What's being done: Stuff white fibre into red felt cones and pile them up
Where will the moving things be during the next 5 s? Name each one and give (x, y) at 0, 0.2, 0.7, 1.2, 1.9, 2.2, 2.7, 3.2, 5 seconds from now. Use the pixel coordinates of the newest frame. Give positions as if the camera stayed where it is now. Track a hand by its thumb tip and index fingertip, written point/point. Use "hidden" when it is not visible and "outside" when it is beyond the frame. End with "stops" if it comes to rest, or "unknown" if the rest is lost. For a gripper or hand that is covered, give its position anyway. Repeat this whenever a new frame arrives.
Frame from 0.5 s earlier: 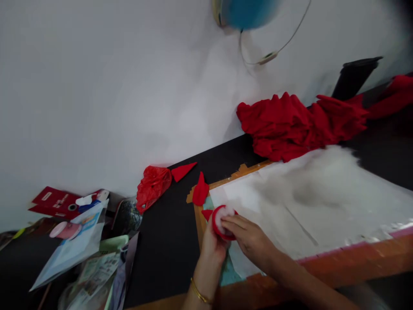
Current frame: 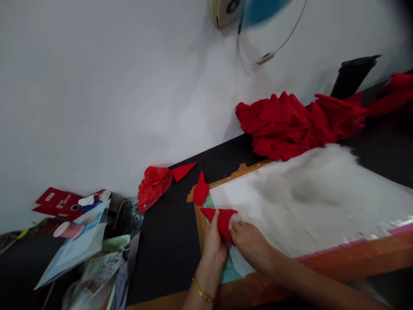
red felt cone: (222, 220) (218, 220) (223, 223) (222, 223) (216, 222) (219, 222) (219, 223) (213, 219) hidden
left hand: (220, 209)/(223, 210) (216, 207)/(222, 208) (218, 211)/(221, 212) (226, 215)/(216, 209) (213, 209)/(215, 209) (220, 209)/(220, 208) (222, 217)/(219, 213) (204, 207)/(208, 204) unknown

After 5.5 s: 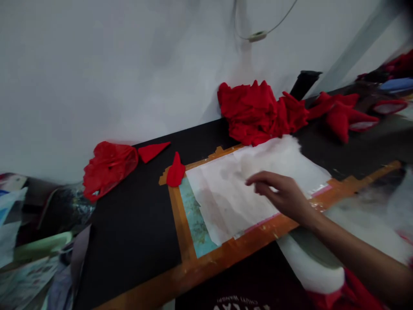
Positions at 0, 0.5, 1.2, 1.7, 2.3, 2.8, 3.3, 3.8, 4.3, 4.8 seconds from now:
red felt cone: (176, 171) (177, 169) (200, 176) (209, 185) stops
small tuft of white fibre: hidden hidden hidden hidden (234, 183) (233, 187) (229, 191) (228, 200) (231, 204) hidden
right hand: (258, 184)/(248, 184) (183, 170)/(179, 171) (213, 176)/(209, 171) (247, 174)/(234, 167) (243, 186)/(234, 176) (242, 188)/(231, 183) (241, 193)/(236, 181) (235, 201)/(236, 203) (234, 210)/(229, 202) (235, 204)/(236, 202)

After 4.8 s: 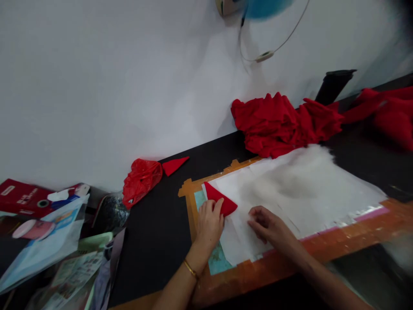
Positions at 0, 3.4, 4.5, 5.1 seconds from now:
wad of white fibre: hidden (264, 187) (257, 181) (246, 192)
left hand: (220, 213)/(223, 200) (207, 189)/(192, 179) (250, 185)/(241, 179) (249, 194)/(239, 180)
right hand: (247, 221)/(251, 219) (279, 200)/(270, 187) (264, 186)/(260, 187) (254, 189)/(251, 184)

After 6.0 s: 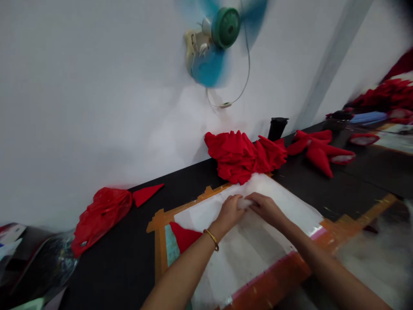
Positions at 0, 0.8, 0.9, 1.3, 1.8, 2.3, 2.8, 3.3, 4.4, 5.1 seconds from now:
red felt cone: (185, 237) (185, 237) (185, 237) (185, 237) (185, 237) (185, 237) (185, 237) (185, 237) (189, 242) (190, 246)
wad of white fibre: (245, 203) (224, 200) (224, 200) (222, 203) (213, 213) (219, 225) (222, 219) (219, 229) (207, 248) hidden
left hand: (243, 210)/(245, 199) (221, 202)/(220, 205) (217, 203)/(216, 207) (218, 208)/(219, 212) (206, 208)/(206, 208) (215, 223)/(218, 219) (207, 219)/(211, 219) (215, 226)/(220, 221) (199, 243)/(204, 239) (212, 266)/(216, 263)
right hand: (253, 205)/(244, 201) (231, 203)/(226, 199) (233, 201)/(230, 203) (226, 213)/(225, 196) (249, 189)/(243, 188) (227, 228)/(219, 224) (236, 216)/(234, 219) (227, 238)/(215, 214) (210, 253)/(204, 248) unknown

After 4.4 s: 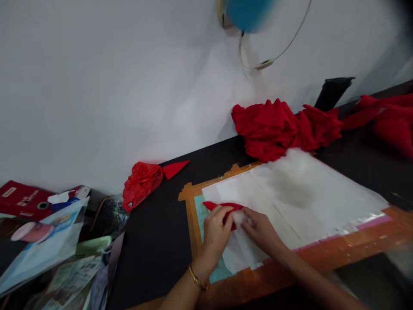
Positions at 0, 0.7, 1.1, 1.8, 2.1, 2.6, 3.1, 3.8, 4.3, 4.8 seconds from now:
red felt cone: (223, 210) (229, 215) (220, 224) (198, 210) (210, 210) (206, 206) (207, 213) (209, 216) (198, 220) (210, 226)
wad of white fibre: (238, 218) hidden hidden (208, 213) (216, 219) (212, 211) (211, 216) hidden hidden hidden
left hand: (230, 213)/(235, 209) (246, 233)/(249, 231) (216, 210)/(202, 198) (195, 202)/(199, 200) (208, 202)/(215, 205) (198, 201)/(204, 199) (202, 206)/(213, 205) (219, 211)/(221, 210) (211, 202)/(205, 194) (225, 210)/(217, 201)

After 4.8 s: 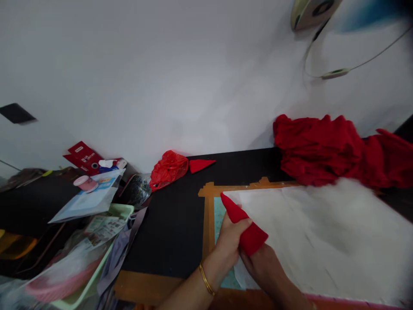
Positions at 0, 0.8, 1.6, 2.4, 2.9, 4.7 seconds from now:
red felt cone: (246, 227) (246, 230) (242, 223) (249, 236) (249, 233) (234, 220)
left hand: (250, 218)/(241, 207) (252, 218)/(242, 207) (243, 208)/(240, 206) (255, 222)/(254, 225) (248, 214)/(248, 216) (231, 207)/(235, 206)
right hand: (245, 249)/(237, 245) (245, 257)/(235, 246) (243, 243)/(233, 226) (245, 247)/(235, 232) (246, 239)/(239, 220) (261, 225)/(252, 217)

